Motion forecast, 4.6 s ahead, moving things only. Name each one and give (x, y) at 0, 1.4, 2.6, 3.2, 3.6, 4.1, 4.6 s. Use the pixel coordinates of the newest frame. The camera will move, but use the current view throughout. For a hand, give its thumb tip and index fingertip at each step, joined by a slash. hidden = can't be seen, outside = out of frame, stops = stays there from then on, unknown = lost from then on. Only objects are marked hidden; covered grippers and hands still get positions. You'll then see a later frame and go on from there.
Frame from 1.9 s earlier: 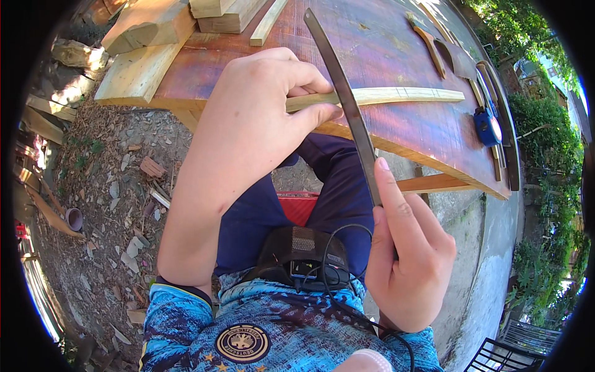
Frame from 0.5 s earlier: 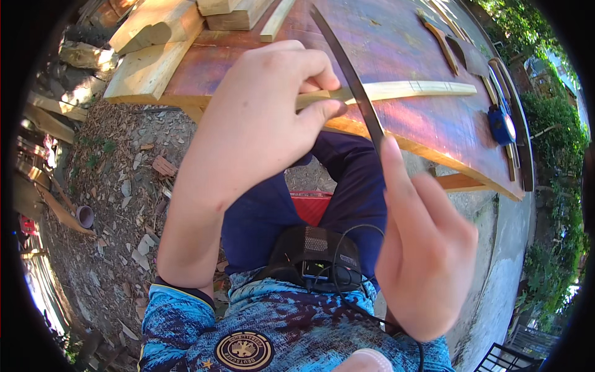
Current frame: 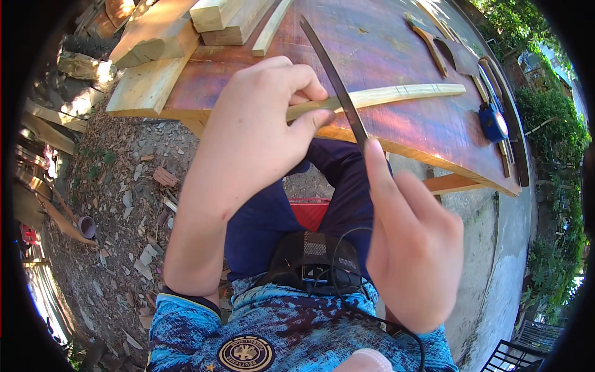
thin wooden strip with cut marks: (377, 96) (375, 89) (367, 89) (363, 80) (339, 57) (336, 38) (300, 18)
hacksaw blade: (353, 119) (468, 146) (457, 146) (451, 146) stops
left hand: (313, 111)/(303, 94) (312, 113)/(314, 85) (340, 184)/(344, 179) (283, 106)/(278, 84) (254, 74)/(263, 44) (252, 62)/(254, 48) (248, 68)/(244, 56)
right hand: (385, 207)/(368, 147) (465, 218)/(479, 184) (444, 209)/(464, 180) (439, 213)/(459, 183) stops

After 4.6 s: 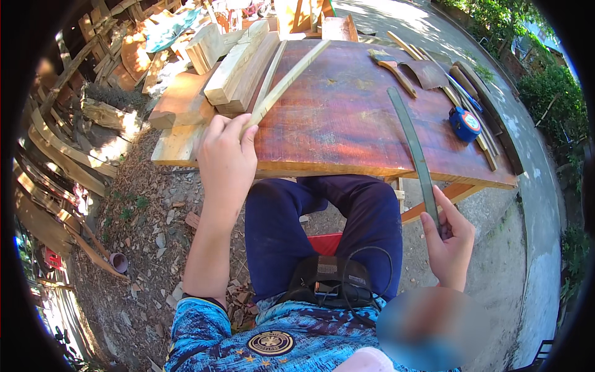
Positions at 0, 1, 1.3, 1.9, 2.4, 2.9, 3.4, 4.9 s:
thin wooden strip with cut marks: (284, 84) (299, 103) (313, 108) (312, 107) (306, 109) (307, 105) (305, 105) (285, 79)
hacksaw blade: (417, 156) (429, 116) (425, 112) (414, 102) stops
paintbrush with wooden handle: (391, 68) (391, 68) (389, 67) (360, 51) (341, 91) (425, 79) (426, 90) (371, 35)
left hand: (252, 129)/(248, 120) (254, 132)/(254, 125) (272, 136)/(273, 130) (279, 149)/(272, 139) (279, 146)/(273, 137) (265, 146)/(270, 127) (266, 148)/(264, 133) (256, 131)/(253, 123)
right hand: (425, 218)/(437, 189) (441, 126)/(445, 104) (403, 89)/(403, 74) (377, 56)/(376, 59) (355, 93)/(355, 91) (431, 85)/(426, 74) (447, 129)/(453, 124) (368, 38)/(370, 37)

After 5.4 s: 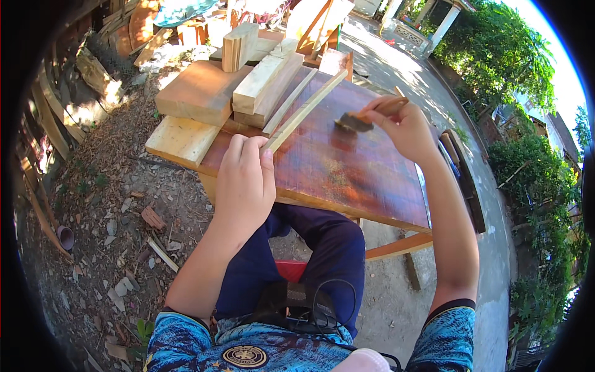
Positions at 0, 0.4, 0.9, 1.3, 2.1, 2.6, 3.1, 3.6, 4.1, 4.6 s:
thin wooden strip with cut marks: (302, 112) (303, 114) (306, 115) (304, 115) (301, 114) (311, 121) stops
paintbrush with wooden handle: (368, 116) (380, 139) (407, 174) (419, 195) (427, 216) (417, 237) (415, 212) (407, 208) (376, 229) (407, 196)
left hand: (269, 153)/(264, 145) (266, 151)/(263, 143) (268, 152)/(264, 145) (267, 153)/(264, 146) (268, 152)/(265, 145) (280, 156)/(275, 152) (284, 154)/(278, 154) (272, 152)/(269, 152) stops
right hand: (372, 117)/(370, 121) (384, 142)/(378, 142) (417, 174)/(411, 168) (423, 196)/(419, 191) (429, 226)/(432, 219) (417, 243)/(425, 231) (412, 222)/(422, 213) (405, 219)/(416, 208) (378, 244)/(387, 235) (401, 219)/(413, 210)

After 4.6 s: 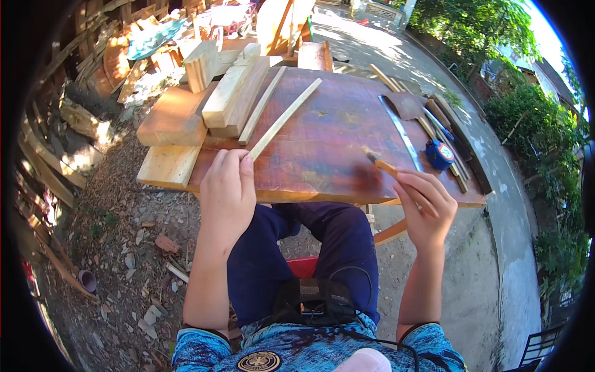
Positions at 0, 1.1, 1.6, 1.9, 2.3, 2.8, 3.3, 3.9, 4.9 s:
thin wooden strip with cut marks: (283, 119) (285, 120) (280, 121) (288, 117) (283, 116) (280, 119) (284, 121) (283, 120) (291, 136)
paintbrush with wooden handle: (392, 173) (339, 227) (311, 216) (318, 151) (289, 187) (368, 207) (350, 259) (379, 124) (379, 124)
left hand: (247, 158)/(245, 160) (261, 154)/(260, 158) (251, 158)/(249, 161) (251, 156)/(250, 158) (240, 160)/(239, 160) (243, 160)/(241, 160) (252, 160)/(250, 159) (256, 165)/(256, 149) (260, 170)/(257, 149)
right hand: (392, 198)/(401, 186) (346, 234)/(349, 226) (317, 229)/(313, 221) (315, 164)/(317, 155) (297, 215)/(291, 200) (371, 241)/(370, 227) (358, 276)/(366, 267) (405, 157)/(402, 134) (413, 169)/(418, 155)

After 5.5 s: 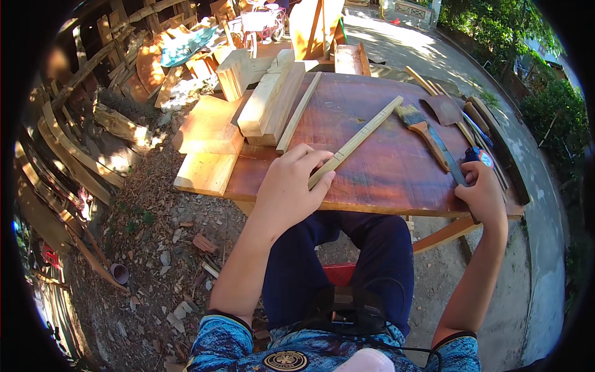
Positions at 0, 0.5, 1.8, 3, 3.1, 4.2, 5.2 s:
thin wooden strip with cut marks: (356, 140) (354, 140) (367, 151) (372, 145) (370, 146) (373, 144) (376, 140)
hacksaw blade: (453, 167) (434, 150) (379, 193) (387, 173) (394, 175) (381, 172) (399, 154)
left hand: (330, 173)/(328, 156) (324, 170)/(321, 159) (337, 158)/(331, 159) (347, 162)/(344, 158) (346, 163)/(343, 158) (354, 161)/(349, 155) (333, 165)/(328, 160)
right hand: (460, 189)/(466, 169) (452, 190)/(452, 158) (407, 233)/(389, 196) (424, 216)/(407, 187) (422, 210)/(407, 184) (412, 204)/(394, 173) (405, 193)/(406, 157)

